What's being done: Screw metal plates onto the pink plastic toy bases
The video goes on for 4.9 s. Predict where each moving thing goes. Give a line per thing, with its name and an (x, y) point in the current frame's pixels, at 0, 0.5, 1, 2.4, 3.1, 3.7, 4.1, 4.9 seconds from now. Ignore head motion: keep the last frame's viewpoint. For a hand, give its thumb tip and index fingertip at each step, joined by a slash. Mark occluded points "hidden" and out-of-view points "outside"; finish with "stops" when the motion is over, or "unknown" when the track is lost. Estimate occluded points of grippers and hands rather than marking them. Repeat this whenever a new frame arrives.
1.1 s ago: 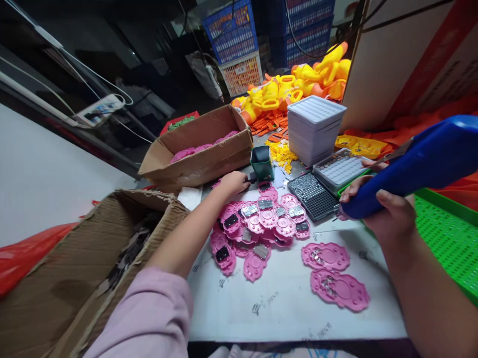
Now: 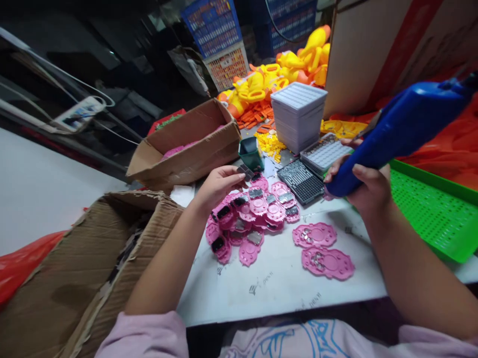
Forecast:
blue electric screwdriver: (392, 134) (395, 128) (398, 128) (393, 135) (365, 150) (357, 159) (356, 158) (353, 160)
small metal plate: (245, 172) (304, 238) (305, 231) stops
left hand: (245, 175)/(244, 180) (299, 240)/(304, 231) (302, 232)/(305, 223) (310, 242)/(308, 236) stops
right hand: (348, 167)/(346, 148) (349, 165)/(347, 153) (353, 163)/(349, 154) (348, 162)/(341, 142) (347, 166)/(341, 143) (346, 162)/(339, 146) (343, 164)/(337, 144) (343, 166)/(335, 145)

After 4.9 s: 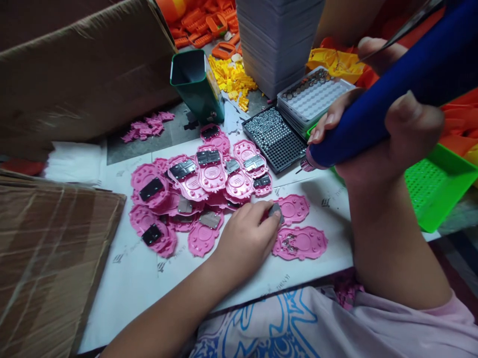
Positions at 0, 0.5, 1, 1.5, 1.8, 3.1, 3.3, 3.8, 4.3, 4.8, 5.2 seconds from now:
blue electric screwdriver: (403, 85) (398, 84) outside outside outside (303, 166) (296, 170) (280, 180) (263, 190) (318, 92) outside
small metal plate: (276, 211) (274, 210) (276, 212) (275, 212) (275, 212) (278, 209) (278, 209) (278, 209) (280, 212) (282, 216) (284, 218)
left hand: (278, 223)/(278, 218) (276, 223)/(278, 218) (271, 222)/(276, 217) (270, 222)/(277, 216) (271, 223)/(278, 217) (273, 221)/(278, 215) (273, 222)/(277, 219) (274, 222)/(276, 221) (276, 222)/(276, 224) (274, 217)/(278, 225) (270, 230)/(284, 216)
right hand: (378, 101)/(363, 50) (396, 86)/(368, 39) (311, 20)/(302, 56) (279, 48)/(284, 70) (283, 47)/(283, 78) (315, 153)/(304, 105) unknown

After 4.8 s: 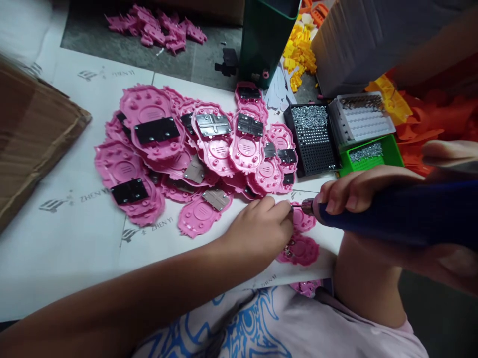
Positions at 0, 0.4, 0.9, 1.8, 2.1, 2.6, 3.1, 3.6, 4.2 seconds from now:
pink plastic toy base: (301, 219) (302, 211) stops
small metal plate: (292, 219) (294, 223) (294, 227) (294, 227) (297, 227) (297, 225) (298, 228) (296, 225) (295, 224)
left hand: (285, 219)/(283, 226) (276, 229)/(294, 220) (284, 226)/(294, 221) (285, 227)/(296, 221) (294, 233)/(299, 223) (294, 237)/(290, 236) (296, 237)/(299, 226) (291, 234)/(292, 229) (287, 235)/(292, 229)

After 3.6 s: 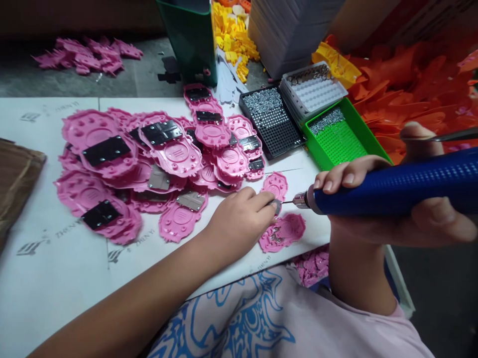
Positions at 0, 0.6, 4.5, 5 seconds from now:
blue electric screwdriver: (403, 186) (374, 185) hidden hidden
left hand: (272, 214)/(274, 210) (269, 216)/(274, 211) (278, 222)/(284, 196) (277, 222)/(278, 201)
right hand: (437, 196)/(420, 142) (390, 188)/(383, 153) unknown

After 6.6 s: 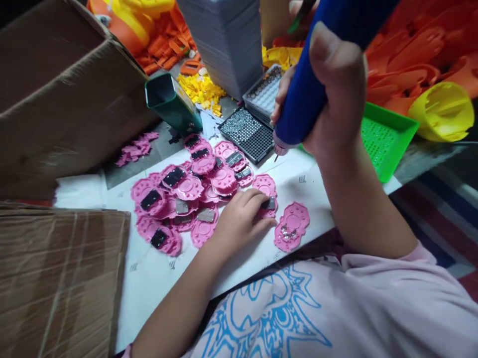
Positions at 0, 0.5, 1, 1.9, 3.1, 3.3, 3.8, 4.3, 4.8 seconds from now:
blue electric screwdriver: (325, 55) outside (257, 22) (295, 84) (287, 173) (276, 183) (256, 201) (265, 6) (247, 23)
left hand: (274, 220)/(270, 201) (266, 217)/(270, 197) (268, 217)/(269, 195) (258, 201)/(256, 191) (274, 217)/(268, 203) (274, 217)/(267, 202) (274, 216)/(266, 204) (274, 219)/(268, 202) (273, 220)/(269, 202)
right hand: (308, 28)/(305, 46) (235, 32)/(250, 43) (227, 49)/(243, 61) unknown

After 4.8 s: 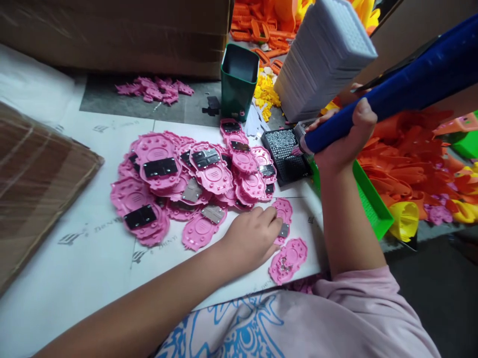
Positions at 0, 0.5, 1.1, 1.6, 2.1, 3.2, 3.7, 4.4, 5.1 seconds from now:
blue electric screwdriver: (392, 94) (415, 104) (368, 238) (351, 239) (338, 252) (387, 182) (466, 158) outside (443, 153)
pink plastic toy base: (282, 219) (281, 218) (281, 217) (282, 217) (282, 217) (286, 225) (173, 164) (182, 168) (182, 168)
pink plastic toy base: (288, 261) (288, 261) (288, 261) (288, 261) (288, 261) (288, 261) (288, 261) (287, 252) (295, 252)
small metal plate: (283, 231) (283, 230) (283, 229) (284, 229) (285, 229) (291, 239) (186, 173) (187, 179) (187, 179)
left hand: (277, 244)/(278, 225) (275, 245)/(278, 223) (279, 242)/(277, 224) (276, 243)/(277, 225) (277, 243)/(277, 228) (287, 266)/(283, 232) (194, 192)/(189, 164) (284, 267)/(281, 239) (214, 113)/(208, 105)
right hand: (363, 106)/(352, 107) (408, 99)/(381, 93) (424, 258)/(383, 199) (396, 253)/(369, 201) (379, 279)/(355, 219) (446, 173)/(415, 130) (414, 179)/(414, 152) (430, 176)/(392, 163) (395, 173)/(378, 148)

